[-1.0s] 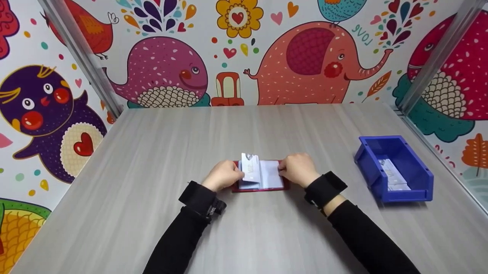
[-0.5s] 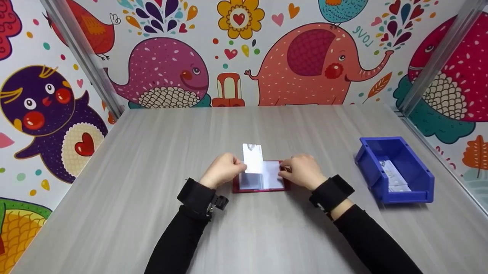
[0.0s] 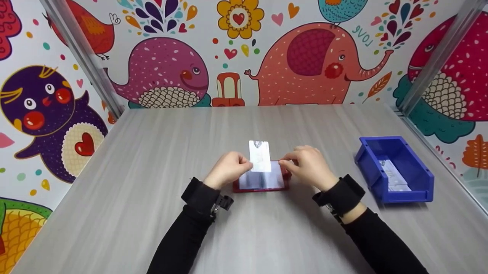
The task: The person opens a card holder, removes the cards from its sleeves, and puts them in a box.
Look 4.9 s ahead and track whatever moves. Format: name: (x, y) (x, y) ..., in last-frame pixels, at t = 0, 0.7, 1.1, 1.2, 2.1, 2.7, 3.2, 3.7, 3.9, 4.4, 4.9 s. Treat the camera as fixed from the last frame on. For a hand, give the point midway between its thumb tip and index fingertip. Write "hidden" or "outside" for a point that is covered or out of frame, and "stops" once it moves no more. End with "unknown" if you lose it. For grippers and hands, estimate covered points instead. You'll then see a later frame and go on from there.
white VIP card: (260, 156) (267, 158) (267, 158) (268, 158) (273, 155) (306, 146) (345, 137) (377, 138) (387, 140) (401, 151) (392, 173)
left hand: (247, 172) (253, 173) (253, 174) (253, 174) (260, 172) (243, 174) (236, 180) stops
right hand: (280, 167) (276, 172) (278, 173) (279, 172) (285, 167) (317, 159) (355, 151) (387, 152) (397, 154) (414, 165) (413, 168)

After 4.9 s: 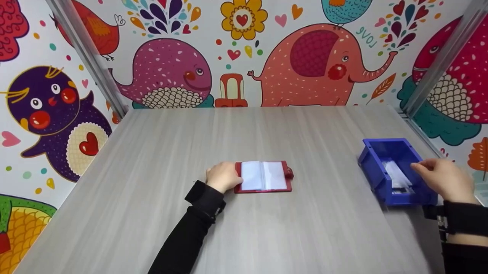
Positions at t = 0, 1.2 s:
right hand: (418, 170) (329, 169)

